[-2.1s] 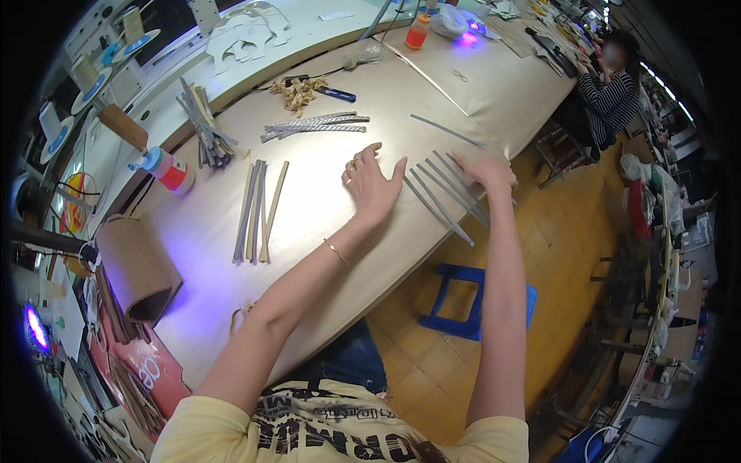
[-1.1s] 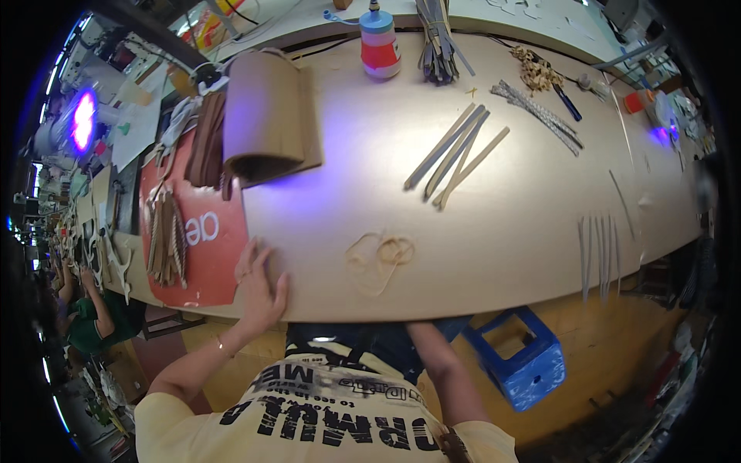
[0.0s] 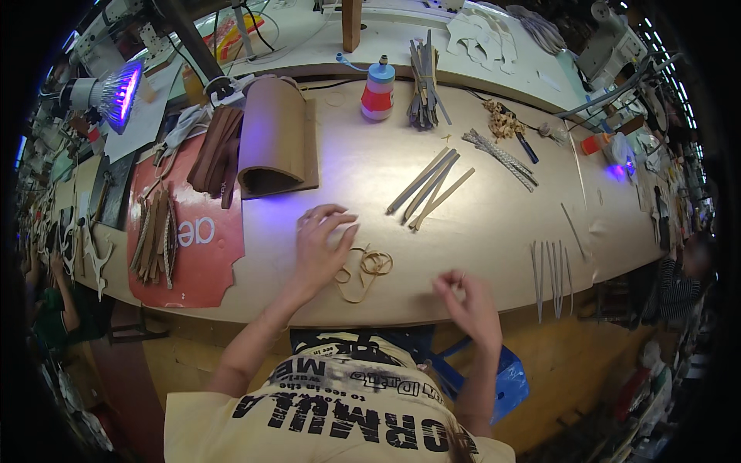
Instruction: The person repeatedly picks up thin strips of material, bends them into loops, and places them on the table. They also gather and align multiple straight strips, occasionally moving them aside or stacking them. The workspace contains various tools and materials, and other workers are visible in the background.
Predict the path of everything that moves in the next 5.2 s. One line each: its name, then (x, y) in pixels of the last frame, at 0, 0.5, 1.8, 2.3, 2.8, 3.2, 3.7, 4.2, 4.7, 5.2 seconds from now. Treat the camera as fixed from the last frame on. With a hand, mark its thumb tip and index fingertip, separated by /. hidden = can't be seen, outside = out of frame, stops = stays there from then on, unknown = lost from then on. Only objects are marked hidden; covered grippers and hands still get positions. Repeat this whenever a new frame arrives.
grey strip with tan backing: (423, 182) (426, 180) (419, 195) (416, 199) (413, 199) (410, 247) (412, 211) (279, 195) (351, 192) (383, 186)
grey strip with tan backing: hidden hidden (417, 205) (415, 209) (413, 210) (372, 262) (360, 204) stops
curly tan backing paper: hidden hidden hidden hidden hidden hidden hidden (399, 247) (385, 254) (425, 260)
left hand: (353, 231)/(348, 223) (396, 222)/(395, 206) (399, 235)/(407, 217) (397, 236)/(406, 219) (395, 240)/(404, 224) (358, 222)/(357, 211) (404, 231)/(404, 213) (209, 169)/(216, 164) (282, 162)/(292, 157) (351, 211)/(355, 210)
right hand: (436, 282)/(441, 282) (411, 219)/(416, 217) (420, 236)/(419, 228) (418, 240)/(414, 232) (415, 240)/(413, 235) (442, 228)/(435, 229) (415, 231)/(413, 225) (464, 265)/(457, 264) (386, 258)/(397, 250) (400, 270)/(423, 259)

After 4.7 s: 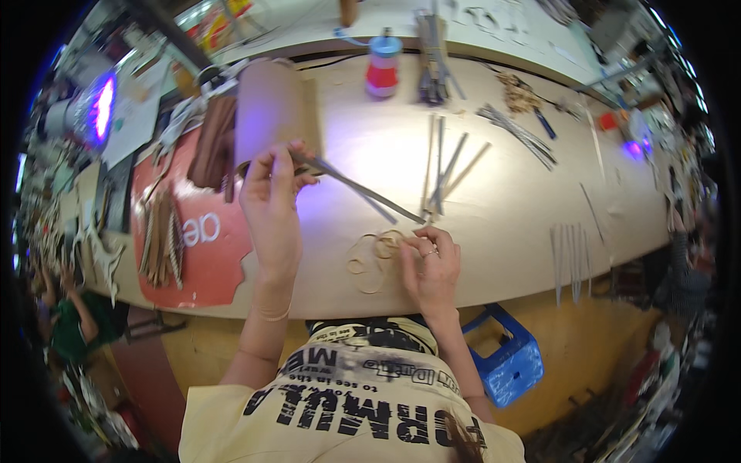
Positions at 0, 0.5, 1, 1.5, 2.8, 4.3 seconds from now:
grey strip with tan backing: (359, 189) (391, 185) (495, 311) (586, 257) (592, 250) (592, 250)
grey strip with tan backing: (368, 199) (368, 199) (368, 199) (368, 199) (352, 184) (293, 192)
curly tan backing paper: (399, 241) (442, 248) (498, 258) (498, 258) hidden hidden
left hand: (280, 156)/(290, 149) (359, 215)/(364, 212) (474, 304)/(482, 290) (355, 208)/(359, 191) (376, 216)/(384, 205) (286, 194)/(283, 176)
right hand: (401, 246)/(412, 238) (417, 268)/(441, 256) (491, 303)/(479, 304) (583, 226)/(583, 242) (398, 249)/(405, 244) (294, 184)/(290, 184)

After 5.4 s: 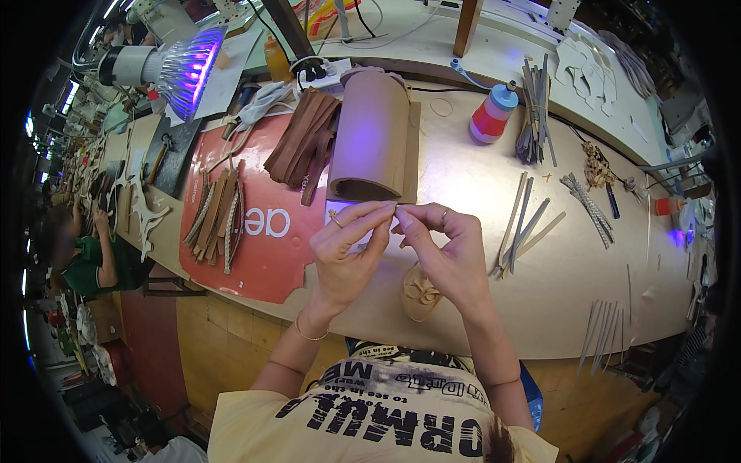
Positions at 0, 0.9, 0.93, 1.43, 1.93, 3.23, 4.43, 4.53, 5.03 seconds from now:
grey strip with tan backing: (395, 211) (397, 210) (397, 210) (397, 210) (398, 210) (392, 217) (367, 210) (370, 213) (470, 258)
right hand: (402, 216)/(396, 209) (406, 218)/(399, 210) (406, 218)/(399, 211) (407, 215)/(399, 209) (406, 215)/(399, 208) (404, 225)/(405, 217) (386, 298)/(391, 293) (370, 298)/(377, 289) (450, 323)/(474, 308)

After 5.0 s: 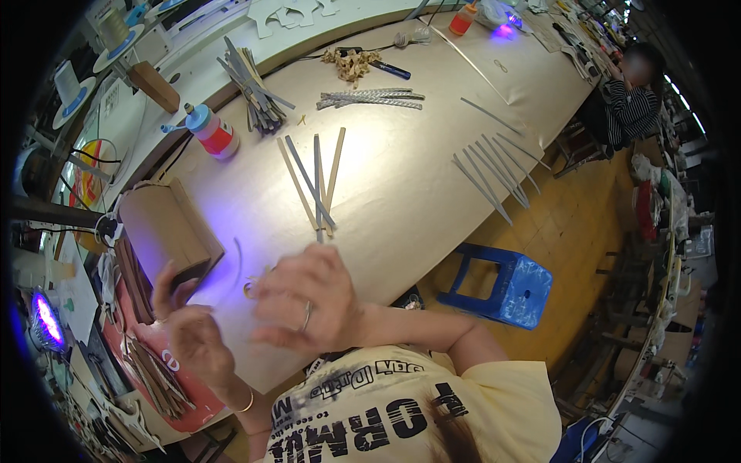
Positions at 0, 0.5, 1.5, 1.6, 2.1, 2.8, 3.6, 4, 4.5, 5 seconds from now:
grey strip with tan backing: (235, 275) (324, 322) (464, 197) stops
grey strip with tan backing: (296, 183) (296, 183) (296, 183) (296, 183) (296, 183) (296, 183) (296, 183) (304, 183) (241, 241) (218, 241)
left hand: (207, 310)/(206, 304) (302, 318)/(297, 298) (415, 189)/(431, 167) (417, 185)/(438, 163) (464, 206)/(476, 179) (482, 234)/(489, 205) (374, 294)/(373, 257) (303, 304)/(291, 276) (214, 283)/(206, 263) (224, 240)/(220, 229)
right hand: (252, 339)/(268, 309) (333, 320)/(332, 323) (443, 158)/(454, 177) (446, 164)/(458, 184) (517, 219)/(514, 231) (509, 216)/(501, 228) (361, 166)/(364, 163) (285, 157)/(301, 148) (223, 214)/(229, 221) (234, 232)/(239, 231)

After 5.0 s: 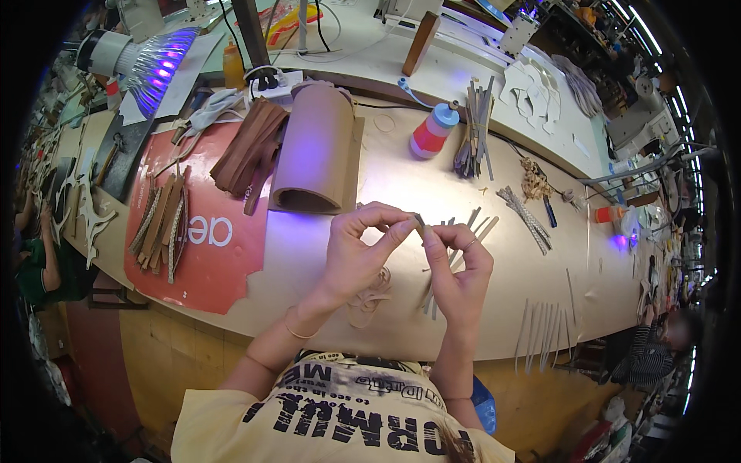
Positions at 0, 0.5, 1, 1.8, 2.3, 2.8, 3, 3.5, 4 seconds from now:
grey strip with tan backing: (421, 229) (325, 217) (354, 212) (313, 141) (314, 146) (323, 147) (323, 147) (326, 150) (332, 151)
left hand: (408, 225)/(410, 214) (225, 184)/(240, 177) (314, 207)/(326, 195) (339, 216)/(340, 193) (340, 220)/(341, 197) (345, 219)/(346, 197) (347, 220)/(348, 197) (349, 223)/(351, 201) (343, 225)/(350, 203)
right hand: (429, 233)/(429, 234) (508, 224)/(517, 221) (473, 228)/(497, 215) (354, 225)/(352, 213) (353, 224)/(351, 215) (357, 226)/(356, 215) (357, 224)/(356, 215) (359, 226)/(359, 218) (358, 230)/(358, 221)

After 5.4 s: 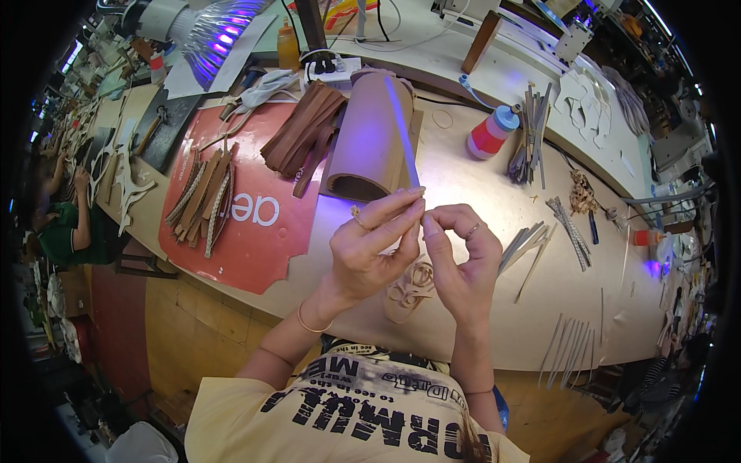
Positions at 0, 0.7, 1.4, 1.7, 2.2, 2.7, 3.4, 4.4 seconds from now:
grey strip with tan backing: (405, 140) (420, 149) (407, 139) (413, 145) (421, 146) (415, 140) (448, 182) (260, 107)
left hand: (411, 221)/(421, 200) (410, 221)/(419, 200) (412, 223)/(420, 201) (412, 221)/(419, 199) (408, 222)/(417, 201) (408, 222)/(420, 202) (409, 226)/(418, 205) (190, 154)/(203, 141)
right hand: (426, 225)/(424, 220) (427, 227)/(422, 217) (426, 226)/(424, 219) (424, 225)/(422, 218) (425, 228)/(424, 222) (426, 228)/(422, 222) (424, 230)/(426, 225) (445, 308)/(445, 308)

